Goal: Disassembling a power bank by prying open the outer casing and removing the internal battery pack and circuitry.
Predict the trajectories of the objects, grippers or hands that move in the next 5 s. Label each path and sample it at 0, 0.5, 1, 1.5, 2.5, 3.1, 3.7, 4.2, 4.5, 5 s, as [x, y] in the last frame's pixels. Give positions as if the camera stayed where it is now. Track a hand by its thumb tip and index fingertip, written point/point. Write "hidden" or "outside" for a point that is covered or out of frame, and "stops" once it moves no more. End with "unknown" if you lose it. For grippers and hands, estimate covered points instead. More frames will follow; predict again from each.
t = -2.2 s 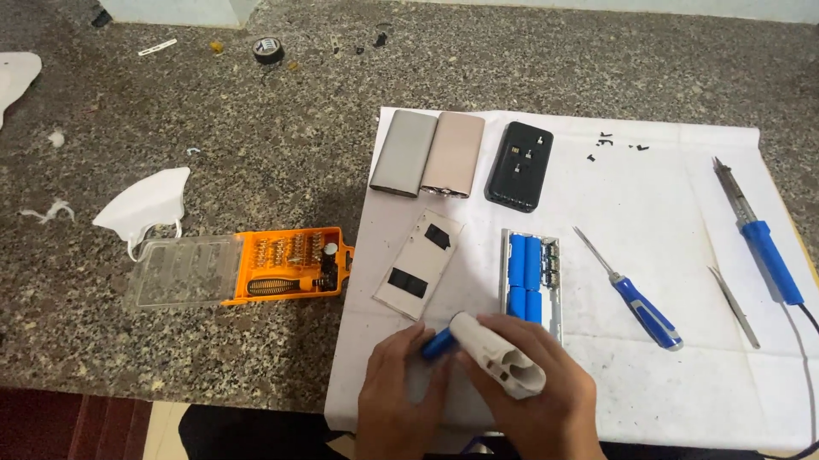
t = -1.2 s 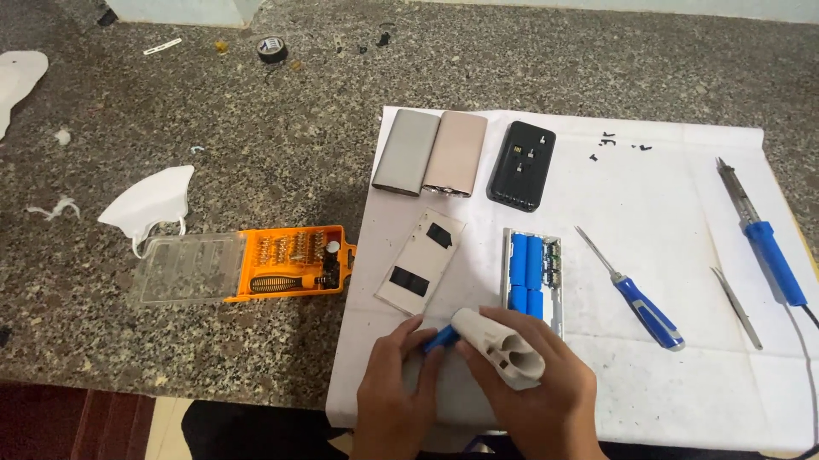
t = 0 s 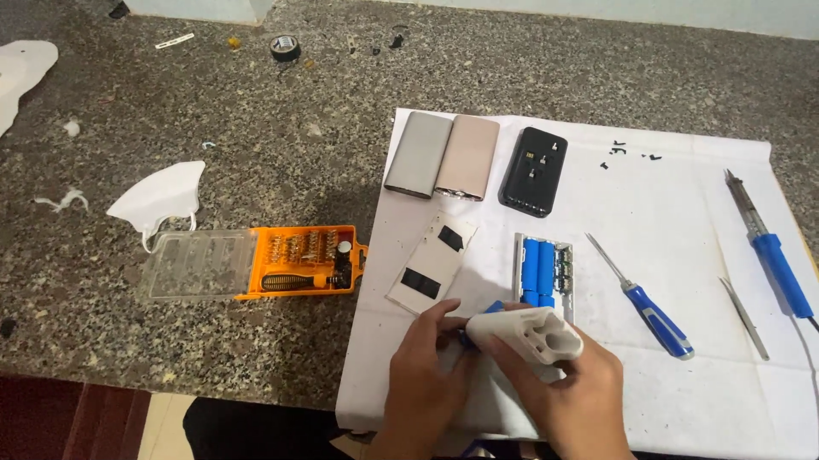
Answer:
white cleaning brush: [523, 335] [541, 326] [538, 327] [535, 331] [531, 328] [531, 328] [535, 329] [520, 331] [516, 332] [519, 325]
blue battery cell: [476, 327] [480, 327] [483, 327] [483, 322] [492, 310] [494, 305] [476, 315] [478, 310] [469, 309] [461, 322]
left hand: [473, 349]/[457, 302] [480, 347]/[456, 303] [480, 350]/[460, 306] [476, 345]/[459, 303] [478, 335]/[465, 301] [484, 331]/[467, 301] [477, 338]/[449, 302] [461, 339]/[451, 302] [444, 337]/[432, 304] [466, 339]/[438, 298]
right hand: [494, 342]/[510, 316] [507, 331]/[523, 299] [504, 337]/[515, 310] [500, 335]/[516, 307] [500, 328]/[518, 304] [492, 330]/[509, 309] [493, 326]/[508, 305] [485, 332]/[500, 305] [484, 326]/[498, 311] [516, 331]/[512, 302]

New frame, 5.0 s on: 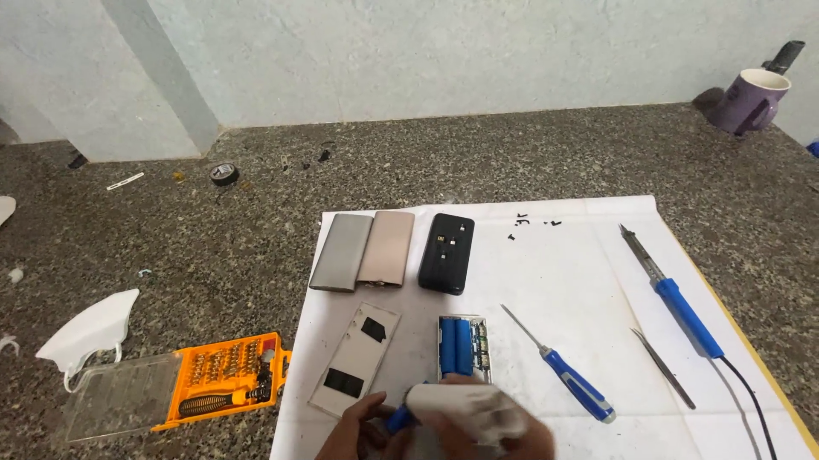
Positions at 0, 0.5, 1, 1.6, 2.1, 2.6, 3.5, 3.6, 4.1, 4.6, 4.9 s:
white cleaning brush: [463, 410] [500, 404] [511, 406] [798, 361] [786, 353] [766, 333] [764, 320] [764, 322] [743, 298] [614, 298] [604, 311]
blue battery cell: [402, 417] [410, 409] [411, 412] [404, 411] [404, 411] [404, 411] [404, 411] [404, 411] [405, 415] [416, 411] [410, 391]
left hand: [409, 435]/[381, 393] [409, 442]/[381, 395] [412, 445]/[387, 397] [414, 431]/[390, 389] [413, 438]/[387, 396] [317, 303]/[306, 290] [300, 300]/[293, 292] [300, 301]/[294, 292] [425, 420]/[410, 377] [423, 424]/[420, 385] [413, 408]/[412, 374]
right hand: [458, 418]/[455, 384] [474, 393]/[485, 396] [443, 384]/[448, 405] [812, 350]/[800, 381] [798, 339]/[790, 351] [789, 322]/[776, 330] [764, 309]/[764, 315] [765, 310]/[765, 316] [747, 290]/[739, 295] [645, 300]/[624, 300] [622, 316]/[609, 309]

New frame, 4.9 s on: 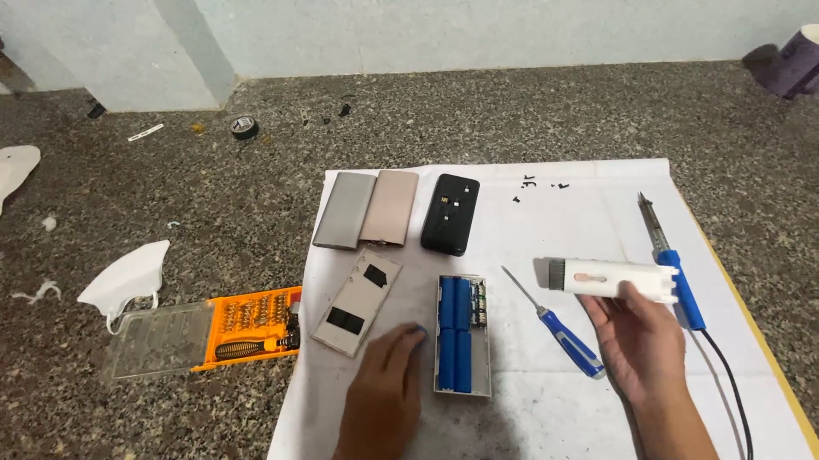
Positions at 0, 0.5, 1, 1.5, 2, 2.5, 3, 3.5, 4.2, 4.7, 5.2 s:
blue battery cell: [417, 342] [387, 303] [387, 334] [383, 331] [383, 331] [383, 331] [387, 322] [362, 277] [359, 288] stops
blue battery cell: [462, 360] [462, 360] [462, 360] [462, 360] [462, 360] [462, 360] [462, 360] [462, 360] [462, 360] [468, 353] [477, 341]
white power bank cover with black tape: [357, 302] [363, 290] [358, 325] [353, 329] [353, 329] [335, 320] [325, 305] stops
orange screwdriver bit case with clear lid: [210, 333] [210, 333] [210, 333] [211, 334] [191, 319] stops
left hand: [420, 357]/[420, 328] [400, 302]/[393, 273] [399, 326]/[378, 297] [294, 314]/[278, 283] [284, 312]/[278, 278] [363, 318]/[361, 284] [407, 347]/[400, 303] [401, 330]/[391, 284] [475, 377]/[467, 326] [484, 372]/[467, 330] [486, 356]/[465, 316]
right hand: [629, 284]/[617, 277] [632, 288]/[621, 292] [633, 288]/[623, 296] [634, 290]/[622, 301] [634, 290]/[624, 301] [634, 290]/[622, 299] [632, 290]/[621, 295] [630, 289]/[615, 289] stops

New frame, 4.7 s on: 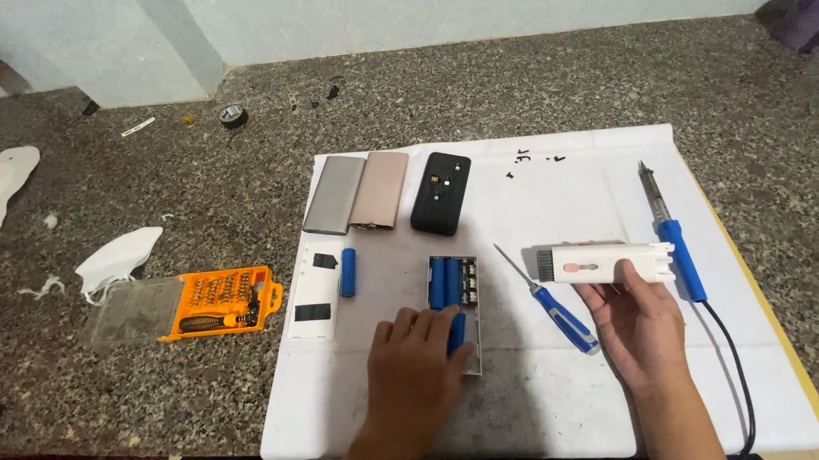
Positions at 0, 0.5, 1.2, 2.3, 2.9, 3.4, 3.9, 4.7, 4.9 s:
white cleaning brush: [604, 263] [605, 264] [601, 265] [608, 270] [473, 323] [463, 341] [484, 324] [468, 331] [464, 338]
blue battery cell: [457, 332] [467, 320] [409, 307] [428, 355] [421, 352] stops
left hand: [473, 351]/[456, 309] [475, 335]/[454, 296] [420, 311]/[407, 294] [446, 400]/[448, 317] [433, 400]/[424, 300] [434, 395]/[421, 304] [426, 392]/[421, 311] stops
right hand: [624, 262]/[611, 263] [622, 263]/[607, 259] [618, 263]/[604, 261] [623, 263]/[622, 297] [452, 347]/[464, 310] [445, 361]/[457, 326] [468, 346]/[485, 306] [447, 354]/[456, 315] [445, 366]/[453, 324]

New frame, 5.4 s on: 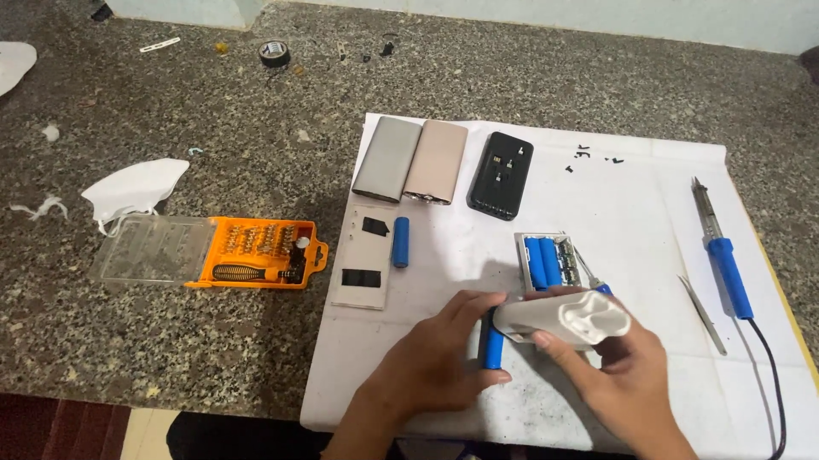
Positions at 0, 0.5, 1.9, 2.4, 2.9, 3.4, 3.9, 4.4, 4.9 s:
white cleaning brush: [562, 318] [545, 328] [541, 336] [553, 337] [560, 349] [579, 355] [575, 352] [578, 369] [717, 332]
left hand: [503, 383]/[500, 299] [498, 384]/[505, 309] [498, 388]/[502, 298] [506, 385]/[502, 296] [502, 383]/[507, 301] [500, 387]/[513, 311] stops
right hand: [536, 341]/[549, 300] [526, 353]/[537, 309] [519, 362]/[528, 318] [527, 357]/[548, 335] [533, 370]/[551, 345] [550, 373]/[567, 345] [546, 375]/[561, 346] [557, 393]/[570, 360] [717, 341]/[736, 323]

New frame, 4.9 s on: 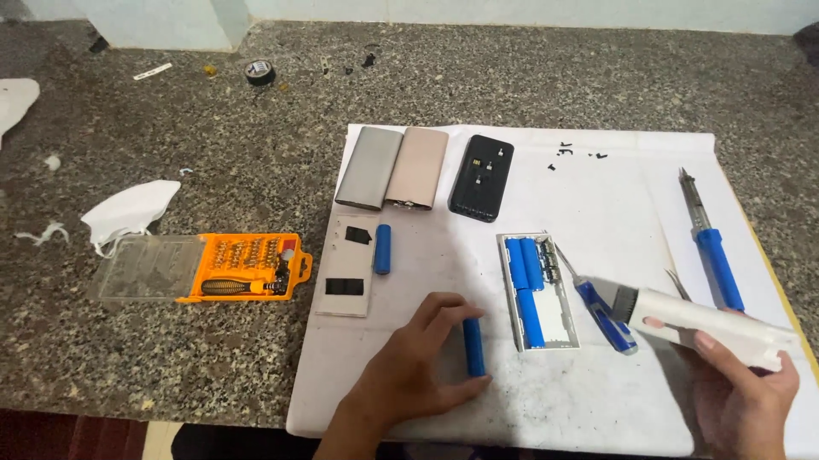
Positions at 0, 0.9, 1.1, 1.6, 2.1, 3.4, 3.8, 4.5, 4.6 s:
white cleaning brush: [701, 326] [696, 329] [698, 331] [694, 330] [696, 332] [553, 338] [540, 342] [536, 330] [535, 337]
blue battery cell: [473, 348] [395, 253] [393, 244] [393, 236] stops
blue battery cell: [530, 318] [530, 318] [530, 318] [530, 318] [539, 330] [485, 343] [480, 343] [462, 342] [467, 344]
left hand: [487, 385]/[481, 317] [398, 284]/[406, 232] [397, 275]/[405, 226] [502, 307]/[511, 262] [507, 314]/[536, 318] [482, 378]/[494, 308] [484, 394]/[488, 308] [477, 389]/[480, 306] [478, 391]/[482, 308]
right hand: [700, 335]/[721, 316] [695, 341]/[716, 319] [696, 343]/[715, 320] [693, 345]/[715, 318] [695, 347]/[715, 322] [532, 357]/[548, 326] [519, 368]/[524, 332] [515, 361]/[523, 324] [515, 364]/[522, 326]

